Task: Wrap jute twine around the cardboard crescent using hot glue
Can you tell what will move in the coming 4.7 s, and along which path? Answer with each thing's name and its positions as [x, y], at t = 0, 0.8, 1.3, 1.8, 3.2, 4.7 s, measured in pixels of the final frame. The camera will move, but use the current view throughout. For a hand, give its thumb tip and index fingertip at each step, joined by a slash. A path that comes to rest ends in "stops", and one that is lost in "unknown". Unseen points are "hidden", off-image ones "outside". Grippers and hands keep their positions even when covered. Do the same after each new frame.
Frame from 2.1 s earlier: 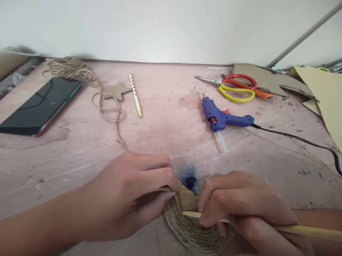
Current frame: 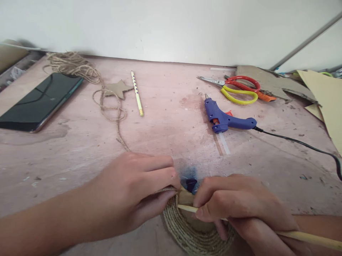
wooden chopstick: [265, 230] [262, 228] [260, 226] [258, 220] [273, 218] [274, 244]
left hand: [176, 186]/[176, 200] [177, 187]/[178, 199] [175, 186]/[177, 200] [165, 185]/[171, 201] [171, 195]/[174, 199] [172, 190]/[171, 199]
right hand: [223, 210]/[206, 234] [220, 206]/[201, 228] [216, 207]/[201, 231] [219, 204]/[212, 216] [205, 218]/[200, 229] [207, 215]/[204, 241]

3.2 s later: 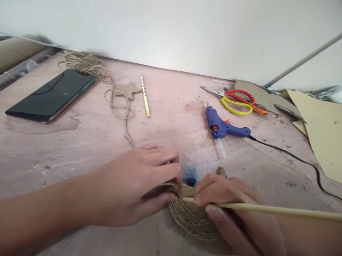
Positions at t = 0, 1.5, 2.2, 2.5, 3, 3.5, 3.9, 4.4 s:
twine-covered cardboard crescent: [196, 215] [193, 216] [192, 218] [192, 219] [193, 220] [193, 218] [194, 219] [202, 223]
wooden chopstick: [262, 208] [262, 232] [260, 236] [258, 240] [265, 236] [266, 236] [270, 241] [270, 242]
left hand: [172, 191]/[176, 194] [174, 186]/[173, 195] [177, 185]/[173, 194] [177, 188]/[172, 195] [176, 188]/[171, 195] [177, 187]/[173, 195] [177, 186]/[174, 193] [184, 209]/[191, 217]
right hand: [204, 211]/[201, 218] [206, 209]/[203, 230] [204, 214]/[201, 236] [206, 214]/[202, 237] [206, 214]/[203, 236] [205, 213]/[202, 235] [207, 213]/[203, 231] [214, 226]/[210, 233]

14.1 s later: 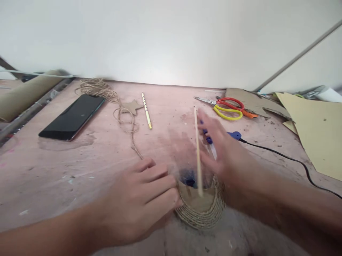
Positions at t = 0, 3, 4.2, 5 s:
twine-covered cardboard crescent: [200, 208] hidden [181, 214] [183, 213]
wooden chopstick: [198, 151] [170, 134] stops
blue hot glue gun: [214, 135] [240, 205] [239, 201] [240, 197]
jute twine: [126, 120] hidden [136, 131] [136, 131]
right hand: [200, 146]/[192, 113] [223, 190]/[226, 196] [240, 199]/[228, 193] [233, 191]/[231, 192]

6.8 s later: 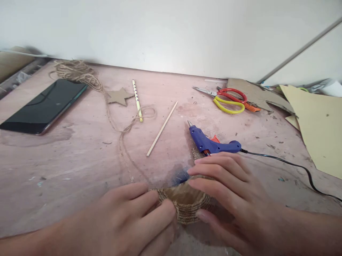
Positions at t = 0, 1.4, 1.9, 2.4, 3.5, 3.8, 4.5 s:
twine-covered cardboard crescent: [186, 203] [196, 202] [193, 201] [191, 207] [186, 215] stops
wooden chopstick: [162, 129] [236, 144] [242, 168] hidden [236, 216] [237, 210] [238, 207]
blue hot glue gun: [208, 144] [213, 147] [226, 134] stops
jute twine: [121, 130] [111, 130] [111, 129] [112, 128] [115, 131] stops
left hand: [168, 236]/[170, 230] [169, 199]/[153, 204] [171, 215]/[152, 210] [171, 211]/[156, 213] [166, 193]/[151, 212] [166, 192]/[153, 210] [165, 190]/[155, 204]
right hand: [202, 200]/[191, 191] [228, 151]/[231, 152] outside/[251, 169] unknown

